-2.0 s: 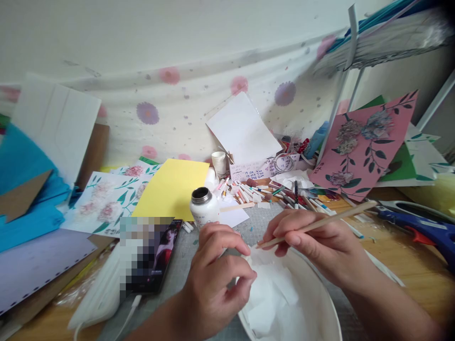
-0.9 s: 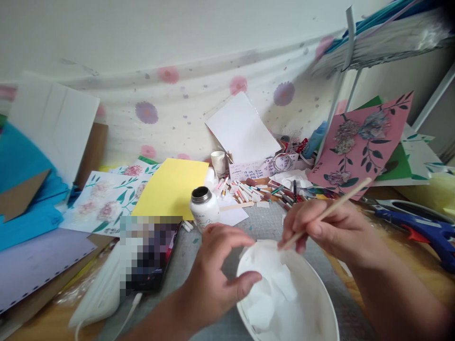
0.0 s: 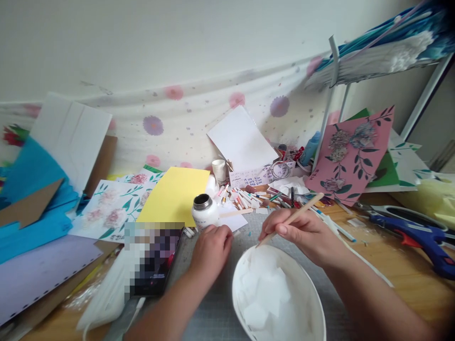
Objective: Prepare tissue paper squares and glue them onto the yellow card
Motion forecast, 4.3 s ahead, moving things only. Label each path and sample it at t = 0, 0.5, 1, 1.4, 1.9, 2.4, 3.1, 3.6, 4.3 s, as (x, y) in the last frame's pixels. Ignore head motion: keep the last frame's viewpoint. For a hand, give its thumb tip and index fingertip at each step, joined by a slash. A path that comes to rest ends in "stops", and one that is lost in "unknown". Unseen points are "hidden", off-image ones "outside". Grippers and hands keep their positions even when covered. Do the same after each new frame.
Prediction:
long wooden stick: (290, 220) (292, 222) (295, 225) (293, 228) (294, 227) (299, 225) (296, 231) stops
small stack of white tissue squares: (237, 241) (243, 239) (243, 241) (244, 246) (245, 244) (246, 245) (244, 252) stops
left hand: (227, 237)/(232, 243) (234, 239)/(232, 238) (231, 245)/(240, 245) (235, 244)/(239, 238) (242, 252)/(242, 254) (237, 246)/(241, 246) (246, 253)/(242, 259) stops
right hand: (277, 229)/(268, 237) (276, 230)/(264, 236) (277, 232)/(262, 237) (272, 238)/(258, 239) (272, 237)/(260, 240) (274, 235)/(259, 240) (277, 243)/(262, 245) (274, 245)/(261, 249) (280, 241)/(265, 248)

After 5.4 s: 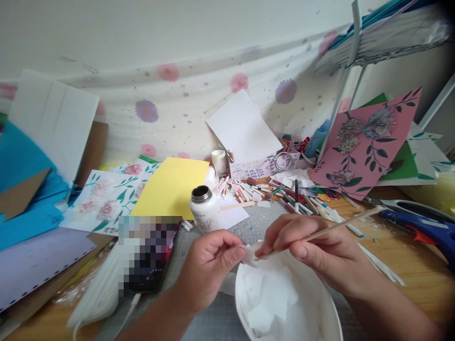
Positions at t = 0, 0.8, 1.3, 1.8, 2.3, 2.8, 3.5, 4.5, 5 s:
long wooden stick: (318, 233) (318, 234) (318, 233) (313, 234) (320, 223) (337, 208) (317, 229) (317, 226) (328, 217)
small stack of white tissue squares: (251, 255) (250, 255) (248, 253) (249, 255) (247, 251) (248, 258) (248, 254) (253, 255) (261, 253)
left hand: (249, 247)/(244, 254) (248, 247)/(242, 255) (235, 241)/(232, 241) (252, 259)/(248, 269) (246, 255)/(247, 272) (243, 264)/(239, 277) (251, 259)/(249, 270) (256, 257)/(244, 262) (255, 256)/(252, 261)
right hand: (295, 250)/(274, 256) (290, 250)/(271, 258) (291, 246)/(272, 258) (288, 252)/(267, 258) (295, 235)/(280, 242) (316, 216)/(311, 220) (296, 243)/(281, 250) (296, 240)/(284, 246) (311, 227)/(298, 231)

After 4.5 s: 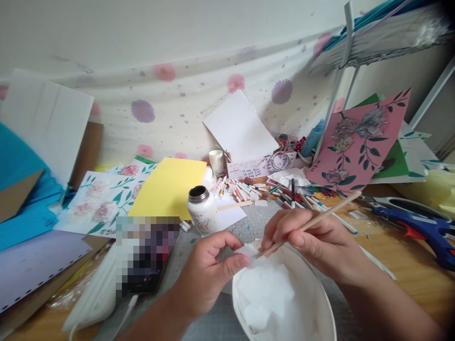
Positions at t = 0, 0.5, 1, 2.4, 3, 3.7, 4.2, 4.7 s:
long wooden stick: (310, 224) (321, 215) (313, 226) (312, 223) (313, 228) stops
left hand: (252, 255)/(241, 260) (251, 254)/(249, 259) (256, 277)/(255, 248) (250, 250)/(247, 259) (245, 250)/(247, 257) stops
right hand: (291, 238)/(278, 244) (305, 225)/(292, 229) (297, 238)/(284, 245) (291, 236)/(275, 241) (294, 242)/(281, 250) (294, 243)/(281, 251) (292, 243)/(278, 253) (289, 246)/(275, 255)

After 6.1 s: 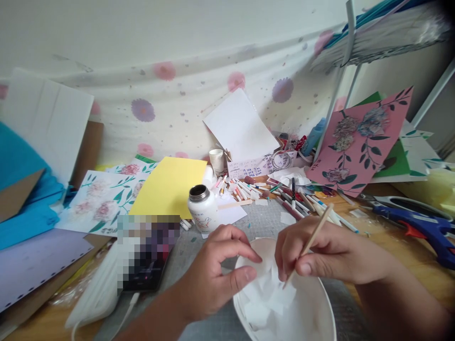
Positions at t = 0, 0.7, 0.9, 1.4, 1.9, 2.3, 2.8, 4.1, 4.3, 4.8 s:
long wooden stick: (308, 245) (312, 212) (312, 214) (307, 227) (311, 231) (314, 229) (317, 224) (321, 229) (322, 235) (324, 218)
small stack of white tissue squares: hidden (224, 246) (226, 237) (224, 243) (236, 240) (239, 242) (243, 243) (244, 243) (243, 244) (249, 238)
left hand: (256, 268)/(260, 269) (219, 246)/(222, 254) (235, 234)/(226, 243) (232, 229)/(226, 249) (239, 246)/(233, 251) (241, 242)/(231, 241) (239, 243)/(233, 242) (239, 242)/(236, 244) (245, 253)/(239, 248) (237, 244)/(232, 252)
right hand: (300, 273)/(289, 286) (298, 222)/(287, 235) (298, 224)/(286, 232) (288, 244)/(268, 246) (287, 247)/(265, 246) (292, 246)/(272, 243) (295, 239)/(274, 239) (284, 242)/(263, 245) (280, 246)/(261, 248) (297, 228)/(281, 229)

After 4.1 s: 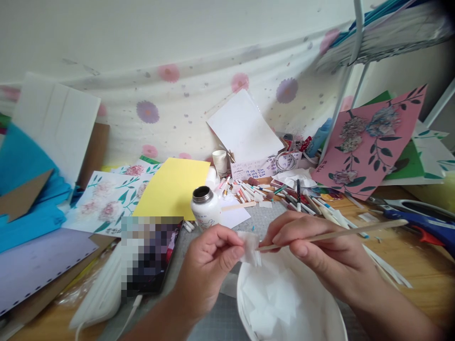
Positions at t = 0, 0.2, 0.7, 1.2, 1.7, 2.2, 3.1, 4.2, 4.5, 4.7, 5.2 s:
long wooden stick: (333, 235) (334, 242) (335, 224) (346, 213) (328, 232) (323, 240) (332, 207) (314, 232) (315, 231) (315, 232) (323, 246)
small stack of white tissue squares: (250, 247) (248, 248) (254, 242) (267, 240) (256, 256) (253, 256) (269, 242) (251, 259) (252, 259) (252, 259) (248, 255)
left hand: (244, 246)/(240, 247) (251, 258)/(243, 252) (242, 248)/(237, 256) (238, 249)/(235, 258) (250, 261)/(248, 271) (244, 258)/(246, 269) (256, 283)/(255, 285) (256, 272)/(247, 273) (255, 272)/(248, 268) (246, 264)/(249, 274) (247, 255)/(243, 270)
right hand: (292, 248)/(270, 251) (288, 252)/(269, 254) (306, 233)/(289, 234) (313, 224)/(301, 227) (298, 247)/(279, 248) (292, 262)/(269, 265) (312, 213)/(304, 218) (298, 246)/(283, 258) (295, 244)/(281, 253) (293, 244)/(280, 254) (291, 264)/(271, 273)

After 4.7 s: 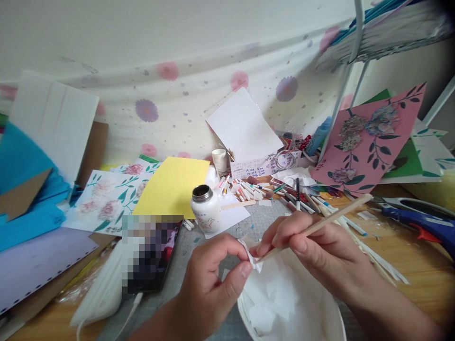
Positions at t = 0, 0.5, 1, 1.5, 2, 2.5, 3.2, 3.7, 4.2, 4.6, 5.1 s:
long wooden stick: (314, 229) (322, 243) (317, 235) (313, 231) (314, 228) (315, 230) (317, 233) (328, 204) (359, 182) (320, 220) (313, 227)
small stack of white tissue squares: (251, 256) (247, 252) (247, 250) (249, 252) (250, 251) (250, 252) (248, 250) (257, 241) (288, 213) (255, 258) (255, 261)
left hand: (245, 262)/(248, 271) (246, 253)/(242, 267) (248, 250)/(246, 262) (247, 249)/(246, 263) (250, 248)/(247, 262) (248, 255)/(245, 261) (247, 253)/(241, 261) (246, 259)/(239, 264) (251, 274)/(249, 282) (251, 276)/(256, 288) (255, 267)/(252, 271)
right hand: (292, 241)/(279, 251) (290, 260)/(270, 269) (290, 248)/(270, 256) (293, 247)/(273, 255) (291, 241)/(269, 252) (287, 244)/(267, 253) (285, 246)/(265, 251) (310, 208)/(298, 214) (341, 183)/(333, 188) (301, 231)/(287, 236) (295, 238)/(281, 244)

